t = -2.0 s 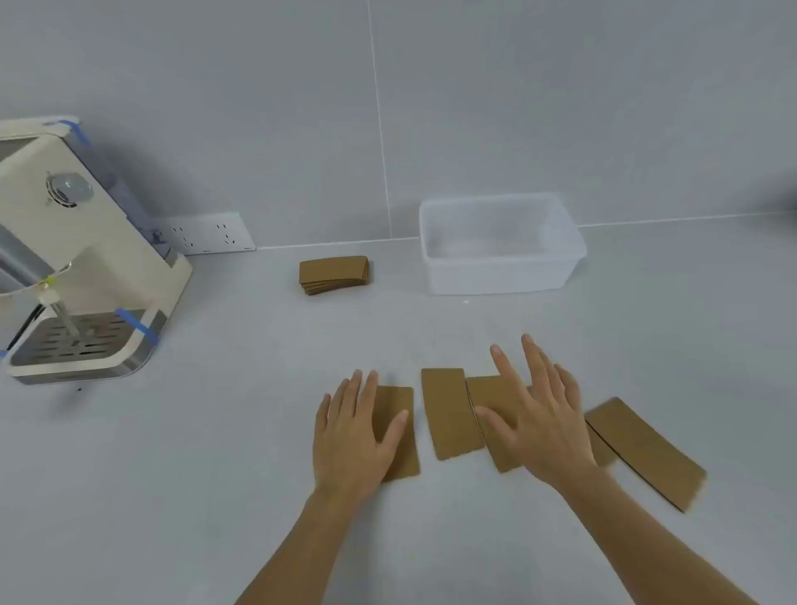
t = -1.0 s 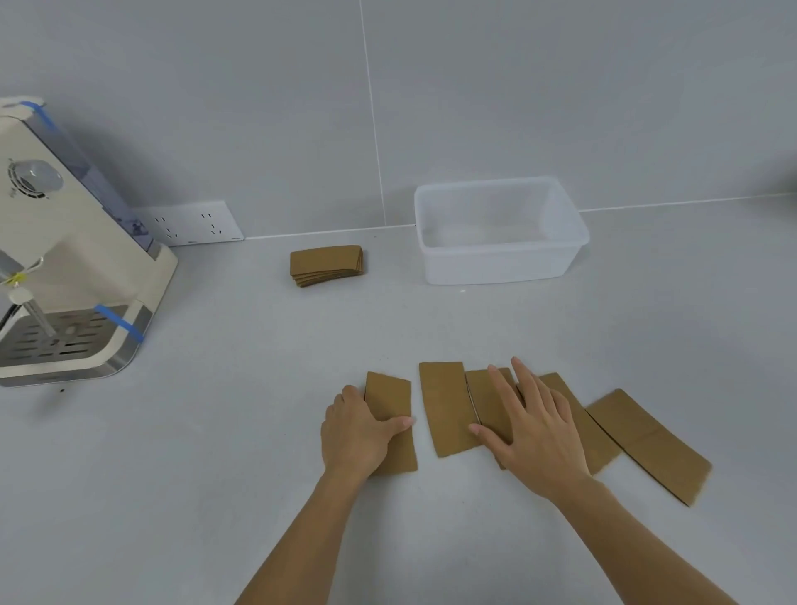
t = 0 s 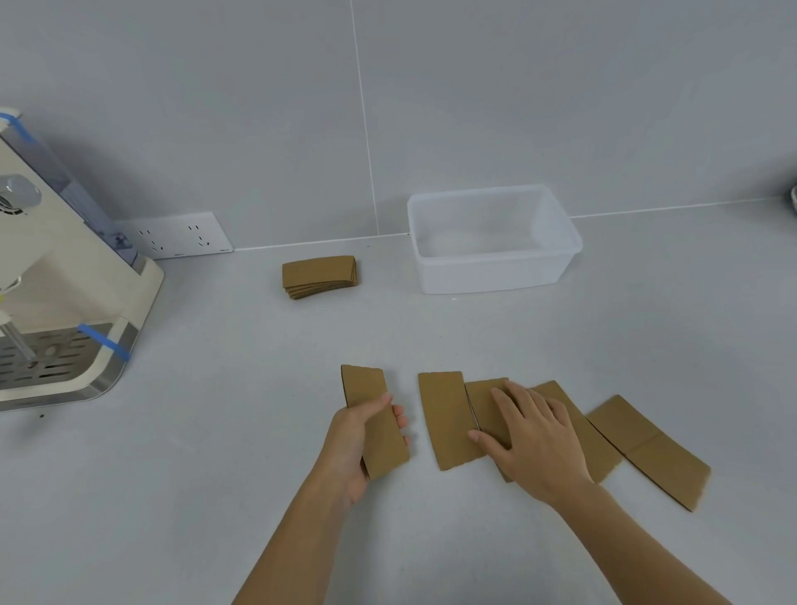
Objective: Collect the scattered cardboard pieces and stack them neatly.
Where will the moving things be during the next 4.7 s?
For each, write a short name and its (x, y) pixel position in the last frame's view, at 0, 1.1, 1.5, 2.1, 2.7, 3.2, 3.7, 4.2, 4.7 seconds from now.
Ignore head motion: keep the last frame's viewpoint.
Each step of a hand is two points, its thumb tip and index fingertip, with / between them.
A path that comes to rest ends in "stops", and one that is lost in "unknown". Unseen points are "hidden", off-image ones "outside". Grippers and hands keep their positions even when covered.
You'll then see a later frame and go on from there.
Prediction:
brown cardboard sleeve: (448, 419) (443, 402) (442, 375) (395, 404) (402, 413) (413, 436) (417, 444) (425, 441) hidden
brown cardboard sleeve: (492, 418) (492, 418) (492, 418) (492, 418) (492, 418) (492, 418) (514, 412) (477, 402) (435, 432)
left hand: (396, 397)/(402, 401) (375, 389)/(391, 400) (395, 390)/(403, 403) (403, 386)/(430, 395) (410, 400)/(437, 402) (403, 396)/(425, 400) (408, 403)/(430, 407) (420, 394)/(439, 401) (427, 398)/(453, 409)
right hand: (474, 431)/(501, 410) (450, 471)/(454, 456) (472, 442)/(460, 423) (413, 453)/(400, 443) (419, 455)/(418, 440) (483, 437)/(503, 404) (503, 444)/(509, 445) (482, 435)/(489, 461) (449, 483)/(447, 482)

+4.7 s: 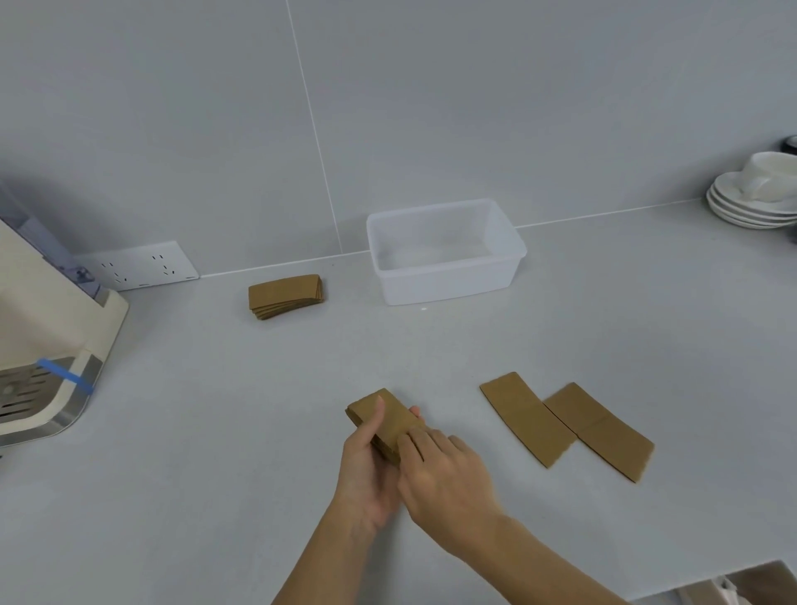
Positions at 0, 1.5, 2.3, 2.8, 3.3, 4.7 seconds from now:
brown cardboard sleeve: (389, 424) (434, 432) (453, 418) hidden hidden hidden
brown cardboard sleeve: (528, 418) (528, 418) (470, 378) (440, 406) (469, 421) (469, 425)
brown cardboard sleeve: (600, 430) (600, 430) (600, 430) (600, 430) (600, 430) (493, 393)
left hand: (388, 399)/(416, 409) (426, 389)/(441, 394) (425, 366)/(459, 388) (443, 380)/(459, 390) (462, 366)/(478, 382) (454, 370)/(493, 384)
right hand: (416, 479)/(412, 477) (497, 423)/(507, 391) (485, 414)/(491, 426) (443, 456)/(449, 454) (526, 400)/(527, 372) (493, 404)/(502, 378)

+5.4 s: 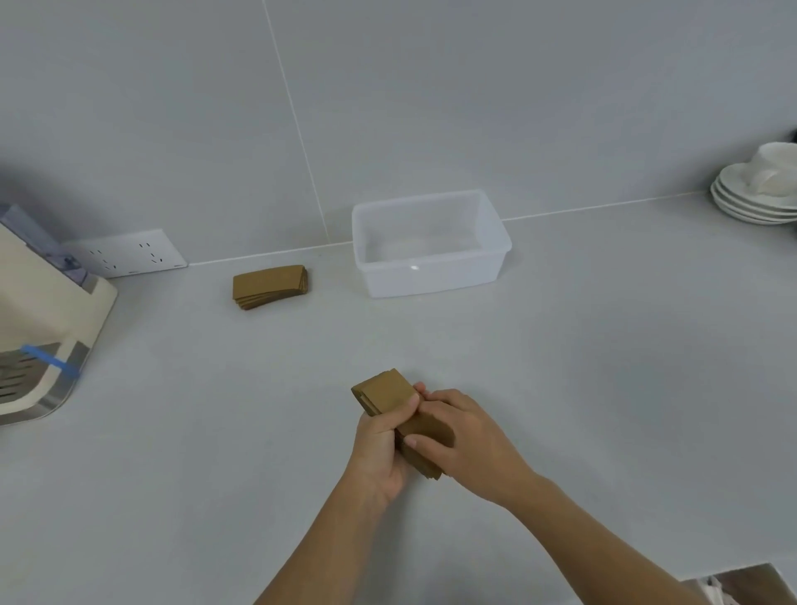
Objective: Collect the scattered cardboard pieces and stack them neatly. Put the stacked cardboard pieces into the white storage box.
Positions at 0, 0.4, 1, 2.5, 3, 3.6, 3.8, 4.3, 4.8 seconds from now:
brown cardboard sleeve: (402, 418) (406, 426) (428, 457) (323, 362) (275, 320) (254, 258) (257, 258) (266, 273) (267, 273)
left hand: (425, 401)/(430, 391) (416, 404)/(423, 391) (447, 456)/(454, 408) (301, 376)/(300, 360) (251, 328)/(251, 320) (238, 270)/(238, 271) (241, 267)/(237, 267) (249, 277)/(243, 279) (253, 280)/(245, 282)
right hand: (406, 431)/(403, 397) (423, 399)/(418, 379) (419, 425)/(400, 395) (345, 338)/(335, 323) (308, 307)/(298, 303) (281, 254)/(274, 250) (282, 253)/(285, 259) (287, 267)/(300, 275) (283, 269)/(302, 267)

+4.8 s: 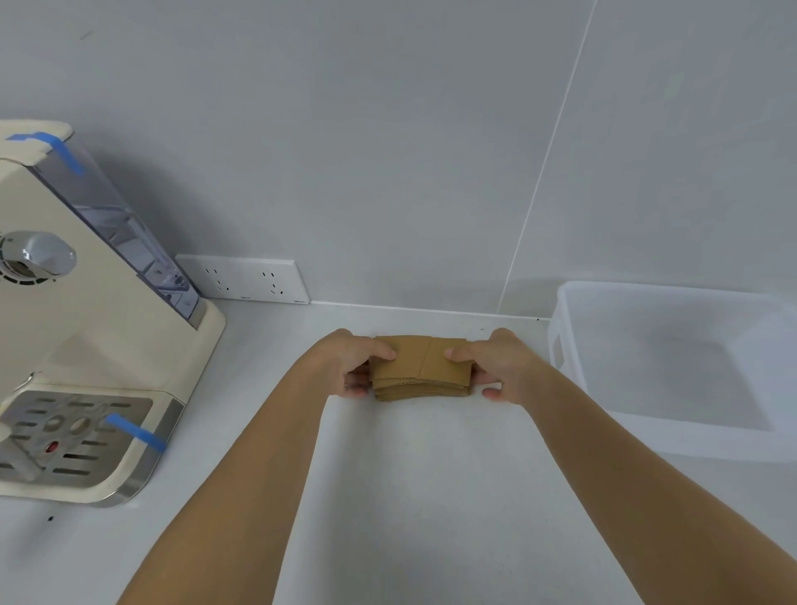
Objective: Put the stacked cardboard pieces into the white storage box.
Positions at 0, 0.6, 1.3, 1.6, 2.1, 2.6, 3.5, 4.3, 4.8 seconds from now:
stack of brown cardboard sleeves: (422, 385) (425, 386) (434, 459) (430, 466) (429, 478) (427, 481) (426, 479) (423, 470) (443, 492)
left hand: (396, 359)/(382, 356) (397, 378)/(386, 367) (384, 420)/(392, 428) (388, 426)/(394, 405) (383, 434)/(390, 411) (380, 439)/(395, 453) (409, 502)/(389, 445) (408, 486)/(381, 431) (396, 494)/(394, 450)
right hand: (441, 354)/(462, 351) (433, 394)/(454, 365) (437, 477)/(467, 423) (464, 426)/(459, 429) (471, 432)/(461, 424) (469, 437)/(458, 458) (443, 483)/(452, 429) (468, 482)/(465, 434) (492, 494)/(512, 462)

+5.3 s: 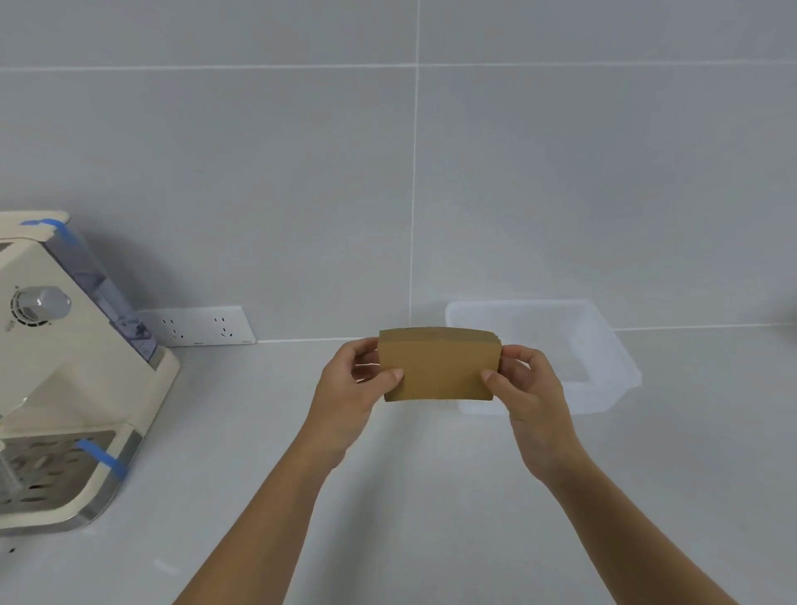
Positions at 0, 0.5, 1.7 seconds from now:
stack of brown cardboard sleeves: (438, 364) (532, 284) (515, 340)
left hand: (398, 367)/(387, 337) (497, 281)/(505, 265) (487, 334)/(477, 337)
right hand: (481, 371)/(493, 354) (572, 287)/(574, 274) (550, 342)/(561, 338)

